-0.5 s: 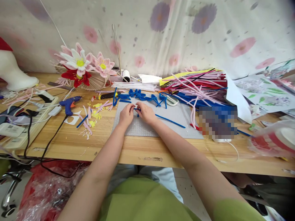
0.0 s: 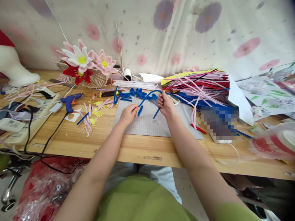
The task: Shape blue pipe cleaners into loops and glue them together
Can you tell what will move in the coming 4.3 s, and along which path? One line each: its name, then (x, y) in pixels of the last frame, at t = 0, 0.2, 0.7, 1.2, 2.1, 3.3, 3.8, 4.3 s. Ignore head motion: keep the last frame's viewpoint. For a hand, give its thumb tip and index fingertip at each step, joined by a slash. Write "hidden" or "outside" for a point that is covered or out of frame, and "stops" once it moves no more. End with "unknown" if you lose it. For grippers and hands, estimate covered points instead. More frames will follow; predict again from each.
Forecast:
long blue pipe cleaner: (152, 92) (147, 92) (146, 108) (146, 110) (143, 105) (145, 105) (145, 106) (145, 108)
left hand: (138, 108)/(139, 109) (141, 110)/(139, 112) (145, 117)/(146, 117) (147, 117)/(148, 118) (139, 114)/(139, 116) (139, 116)/(138, 118) stops
right hand: (162, 89)/(160, 97) (153, 91)/(151, 95) (150, 91)/(145, 98) (151, 91)/(146, 99) (145, 100)/(144, 100) (150, 96)/(150, 96) (151, 97)/(151, 98) (152, 98)/(151, 99)

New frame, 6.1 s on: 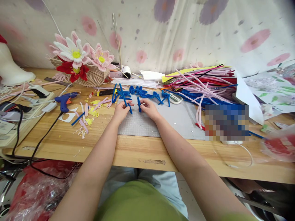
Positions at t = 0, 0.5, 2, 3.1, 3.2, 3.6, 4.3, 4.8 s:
long blue pipe cleaner: (124, 98) (129, 102) (133, 105) (135, 105) (135, 105) (133, 103) (132, 103) (126, 105)
short blue pipe cleaner pieces: (139, 105) (135, 108) (135, 111) (136, 114) (135, 114) (131, 115) (136, 115) (133, 114)
left hand: (130, 108)/(133, 102) (134, 107)/(131, 101) (135, 110)/(138, 107) (133, 107)/(129, 102) (133, 106)/(128, 102) (130, 109)/(128, 102) (133, 102)/(133, 104) (124, 95)/(128, 99)
right hand: (140, 107)/(139, 105) (134, 107)/(134, 102) (135, 107)/(133, 100) (137, 107)/(136, 109) (136, 107)/(136, 109) (136, 106)/(135, 109) (133, 107)/(137, 111) (132, 109)/(134, 111)

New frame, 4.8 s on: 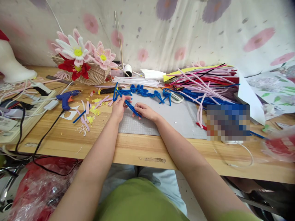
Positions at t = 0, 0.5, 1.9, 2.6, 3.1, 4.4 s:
long blue pipe cleaner: (128, 103) (117, 101) (115, 100) (117, 99) (122, 92) (141, 102)
short blue pipe cleaner pieces: (135, 112) (130, 109) (130, 108) (132, 105) (130, 106) (143, 113)
left hand: (125, 94)/(129, 98) (111, 91)/(118, 94) (110, 91)/(115, 95) (115, 94)/(118, 95) (125, 95)/(126, 99) (145, 113)/(141, 109)
right hand: (133, 107)/(135, 110) (132, 110)/(133, 113) (132, 110)/(134, 115) (134, 107)/(136, 112) (131, 110)/(133, 113) (146, 105)/(147, 106)

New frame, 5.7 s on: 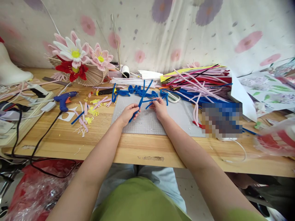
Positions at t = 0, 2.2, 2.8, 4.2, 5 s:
long blue pipe cleaner: (142, 99) (140, 102) (129, 96) (145, 101) (152, 100)
short blue pipe cleaner pieces: (149, 104) (146, 107) (145, 104) (141, 110) (141, 116)
right hand: (153, 101)/(154, 100) (148, 104)/(147, 103) (148, 104)/(147, 103) (143, 107)/(140, 106) (151, 97)/(149, 101)

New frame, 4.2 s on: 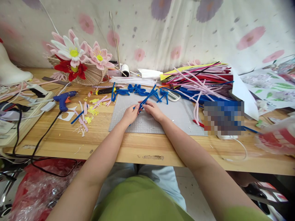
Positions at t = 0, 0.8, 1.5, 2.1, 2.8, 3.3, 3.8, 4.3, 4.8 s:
long blue pipe cleaner: (145, 100) (152, 99) (141, 100) (142, 97) (140, 96) (147, 97) (151, 96) (154, 96) (149, 98)
short blue pipe cleaner pieces: (140, 109) (140, 115) (146, 112) (141, 114) (141, 112) (142, 117) (140, 111) (145, 108) (144, 117)
right hand: (142, 106)/(140, 105) (150, 96)/(148, 100) (144, 97)/(139, 100) (143, 107)/(144, 109) (139, 107)/(141, 109) (143, 97)/(143, 102) (150, 94)/(149, 98) (153, 93)/(152, 98) (146, 97)/(147, 101)

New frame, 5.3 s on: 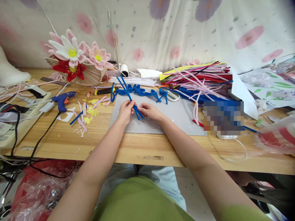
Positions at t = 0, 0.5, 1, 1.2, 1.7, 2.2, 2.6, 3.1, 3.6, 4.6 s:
long blue pipe cleaner: (129, 96) (120, 98) (124, 94) (125, 95) (122, 95) (118, 95) (125, 94) (123, 99) (129, 98) (125, 93)
short blue pipe cleaner pieces: (138, 113) (132, 110) (136, 109) (137, 109) (133, 108) (132, 109) (137, 106) (137, 108) (141, 107) (136, 109)
left hand: (136, 99)/(134, 103) (127, 97)/(128, 100) (134, 99)/(132, 100) (137, 101)/(134, 100) (130, 99)/(130, 99) (127, 98)/(126, 99) (135, 100)/(135, 98) (135, 100)/(133, 104) (139, 104)/(138, 106) (132, 100)/(131, 104)
right hand: (136, 108)/(141, 111) (135, 111)/(139, 114) (137, 106)/(141, 105) (132, 110)/(135, 112) (136, 117)/(136, 120) (135, 117)/(138, 118) (134, 107)/(136, 110) (135, 109)/(137, 115) (137, 107)/(139, 113) (134, 112)/(135, 114)

